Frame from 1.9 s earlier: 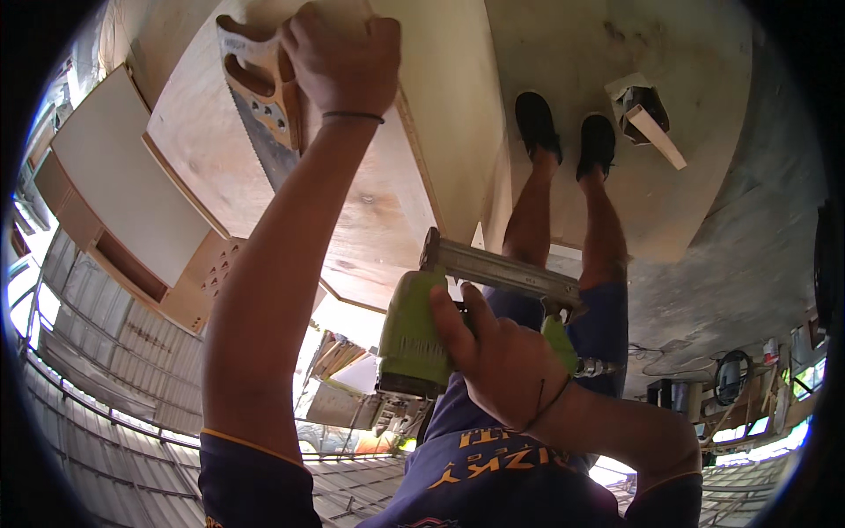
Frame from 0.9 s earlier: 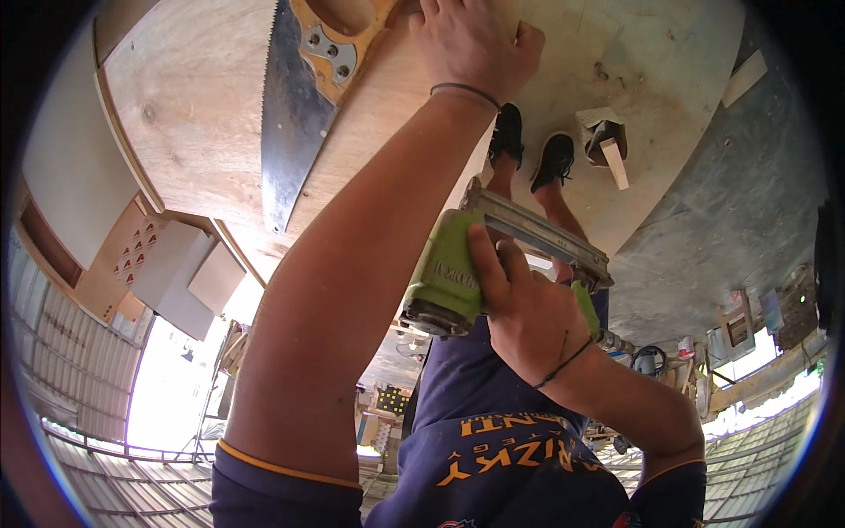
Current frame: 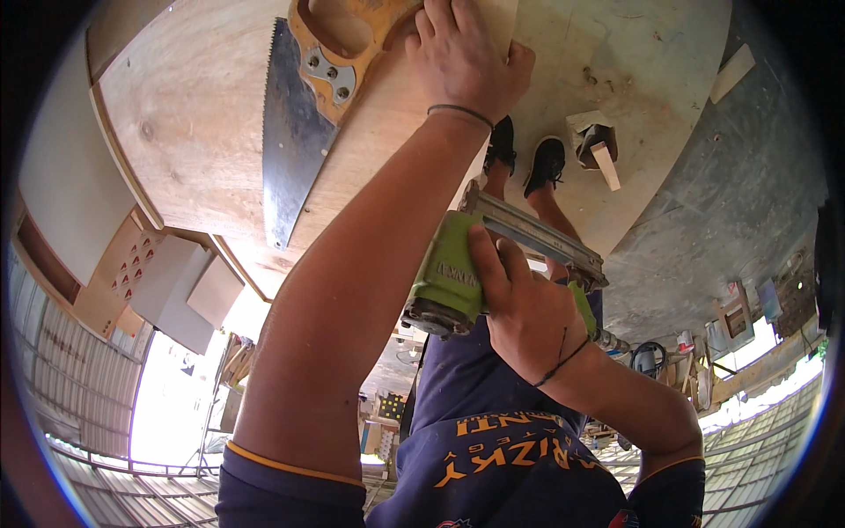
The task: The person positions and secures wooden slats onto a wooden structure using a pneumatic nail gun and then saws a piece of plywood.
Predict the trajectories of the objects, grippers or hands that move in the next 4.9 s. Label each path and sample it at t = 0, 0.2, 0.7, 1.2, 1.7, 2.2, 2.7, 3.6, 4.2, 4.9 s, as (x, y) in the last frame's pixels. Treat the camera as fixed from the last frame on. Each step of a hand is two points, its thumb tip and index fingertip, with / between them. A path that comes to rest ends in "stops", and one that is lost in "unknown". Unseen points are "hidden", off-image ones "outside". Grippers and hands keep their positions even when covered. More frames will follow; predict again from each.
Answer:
green pneumatic nail gun: (459, 268) (459, 267) (470, 267) (637, 179) (669, 161) (678, 150) (697, 101) hidden hidden hidden
long pale wooden slat: (499, 26) (500, 26) (500, 22) (471, 26) outside outside outside (486, 7) (494, 13) (492, 10)
left hand: (507, 44)/outside (509, 45)/outside (508, 51)/(465, 4) (496, 37)/outside outside outside outside outside stops
right hand: (494, 292)/(478, 230) (493, 293)/(481, 230) (503, 298)/(492, 231) (611, 225)/(643, 163) (660, 204)/(662, 181) (669, 200)/(670, 175) (689, 147)/(691, 124) outside outside outside

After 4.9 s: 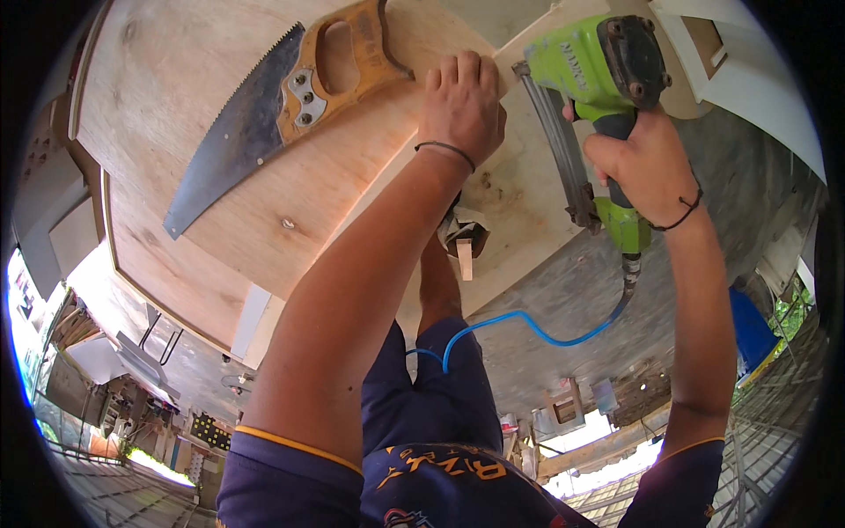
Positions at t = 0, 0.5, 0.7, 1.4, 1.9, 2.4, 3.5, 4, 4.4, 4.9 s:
green pneumatic nail gun: (597, 79) (589, 74) (602, 80) (529, 146) (503, 153) (495, 163) (524, 316) (491, 329) (488, 297) (482, 293)
long pale wooden slat: (452, 119) (452, 118) (453, 119) (431, 143) (432, 144) (433, 144) (369, 190) (345, 179) (327, 168) (326, 152)
left hand: (492, 106)/(486, 68) (493, 106)/(487, 66) (492, 106)/(486, 66) (429, 174)/(414, 135) (433, 173)/(419, 135) (435, 173)/(420, 136) (370, 217)/(348, 191) (350, 203)/(324, 187) (337, 199)/(305, 186) (327, 192)/(291, 185)
right hand: (591, 143)/(586, 116) (587, 135)/(580, 114) (592, 135)/(581, 115) (573, 190)/(546, 150) (562, 197)/(539, 160) (559, 207)/(532, 164) (496, 329)/(503, 321) (471, 344)/(473, 347) (478, 295)/(493, 293) (468, 287)/(486, 297)

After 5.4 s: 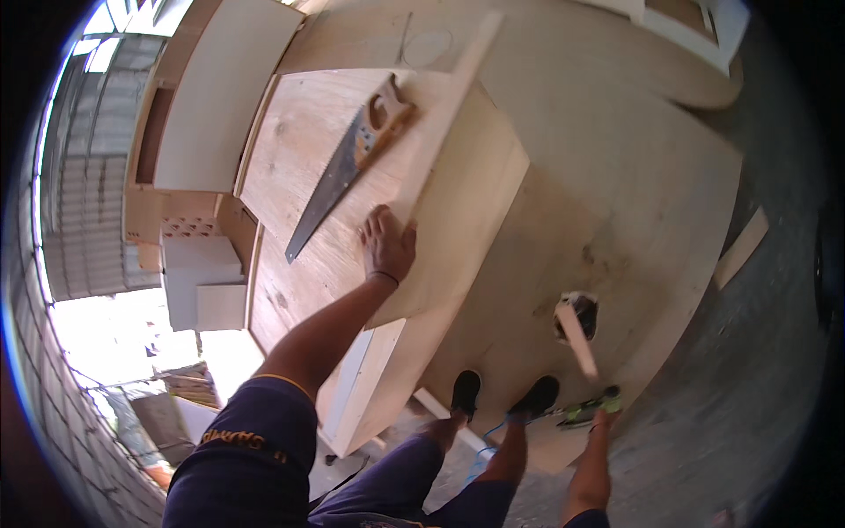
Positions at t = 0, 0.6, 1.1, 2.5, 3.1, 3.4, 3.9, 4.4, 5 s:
green pneumatic nail gun: (601, 405) (527, 382) stops
hand saw with wooden handle: (354, 156) (354, 156) (348, 186) outside outside outside outside outside outside
long pale wooden slat: (420, 172) (455, 188) (455, 199) (468, 145) (471, 149) (468, 147) stops
left hand: (400, 229)/(378, 219) (438, 253)/(414, 229) (445, 253)/(429, 230) (406, 142)/(401, 184) (425, 139)/(414, 182) (428, 138)/(418, 184) (428, 139)/(417, 184) (427, 137)/(418, 183) (422, 133)/(415, 179)
right hand: (593, 404)/(612, 398) (476, 158)/(460, 140) (423, 108)/(415, 117) outside outside outside outside outside outside

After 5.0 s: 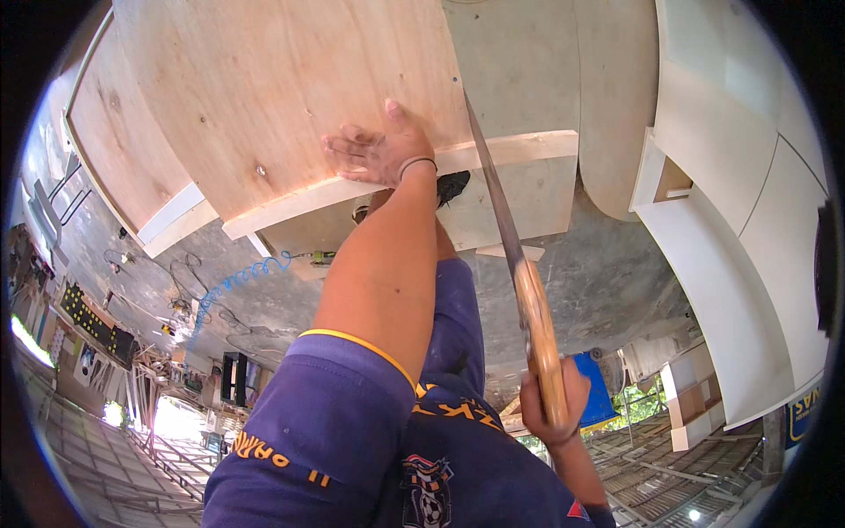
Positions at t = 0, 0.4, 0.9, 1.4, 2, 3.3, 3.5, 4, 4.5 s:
hand saw with wooden handle: (519, 261) (519, 274) (515, 273) (514, 283) (498, 188) (509, 280) (493, 159) (500, 171) (495, 168)
right hand: (524, 368)/(536, 364) (520, 376)/(530, 370) (513, 365)/(518, 353) (511, 364)/(517, 357) (504, 293)/(510, 291) (504, 362)/(509, 355) (501, 278)/(510, 279) (499, 278)/(507, 280) (493, 275)/(501, 273)

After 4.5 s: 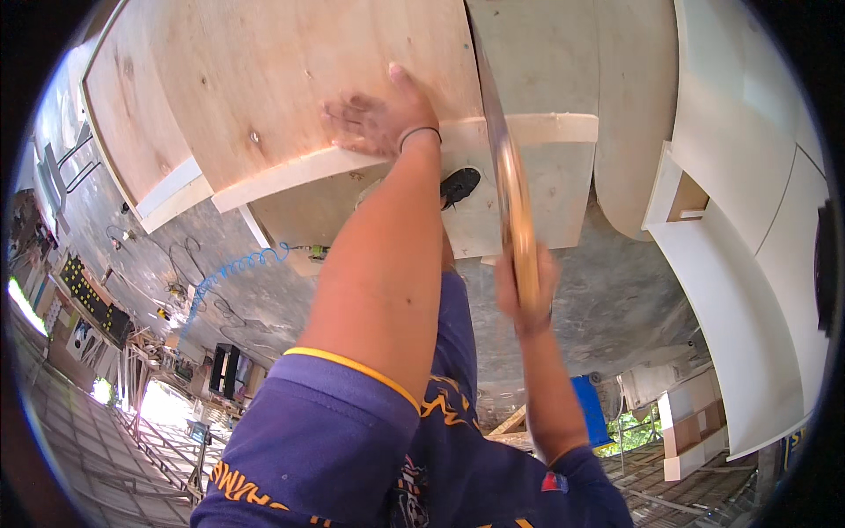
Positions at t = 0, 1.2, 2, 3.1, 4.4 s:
hand saw with wooden handle: (503, 148) (501, 186) (511, 201) (500, 145) (506, 281)
right hand: (496, 268)/(504, 268) (498, 287)/(502, 277) (501, 304)/(510, 300) (494, 265)/(505, 265) (492, 359)/(500, 349)

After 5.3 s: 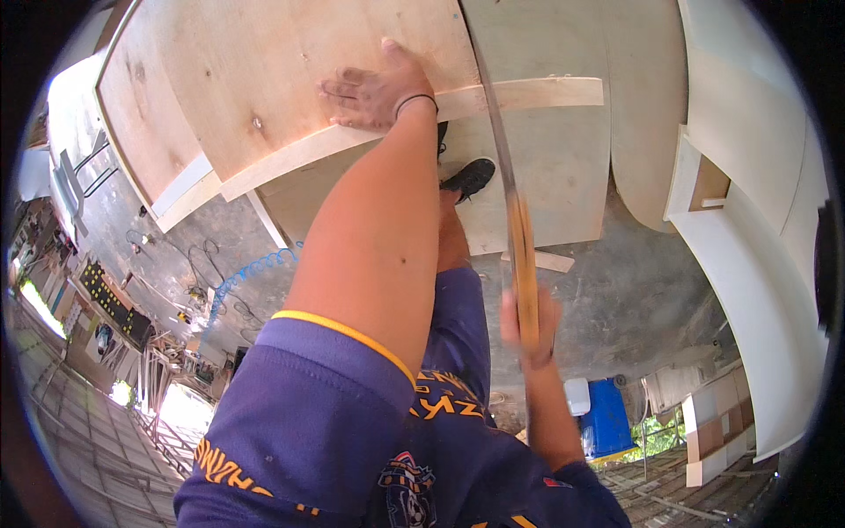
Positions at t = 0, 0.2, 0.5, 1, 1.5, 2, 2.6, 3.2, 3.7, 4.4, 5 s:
hand saw with wooden handle: (514, 198) (521, 246) (516, 208) (518, 197) (516, 223) (533, 243) (538, 301) (519, 303) hidden hidden hidden
long pale wooden slat: (409, 114) (408, 117) (407, 117) (404, 120) (344, 139) (345, 137) (324, 144) stops
left hand: (389, 45)/(340, 74) (390, 46)/(339, 76) (388, 50)/(340, 78) (393, 50)/(343, 78) (391, 49)/(342, 77) (382, 46)/(330, 78) (461, 101)/(464, 93) (452, 109)/(462, 94) (391, 222)/(389, 202) (418, 483)/(404, 396) outside
right hand: (509, 298)/(513, 295) (509, 344)/(516, 337) (509, 311)/(514, 310) (509, 313)/(519, 317) (508, 323)/(516, 321) (514, 341)/(522, 343) (506, 363)/(510, 363) (499, 355)/(503, 351) (519, 308)/(522, 299) (623, 253)/(626, 247) (640, 264)/(645, 258)

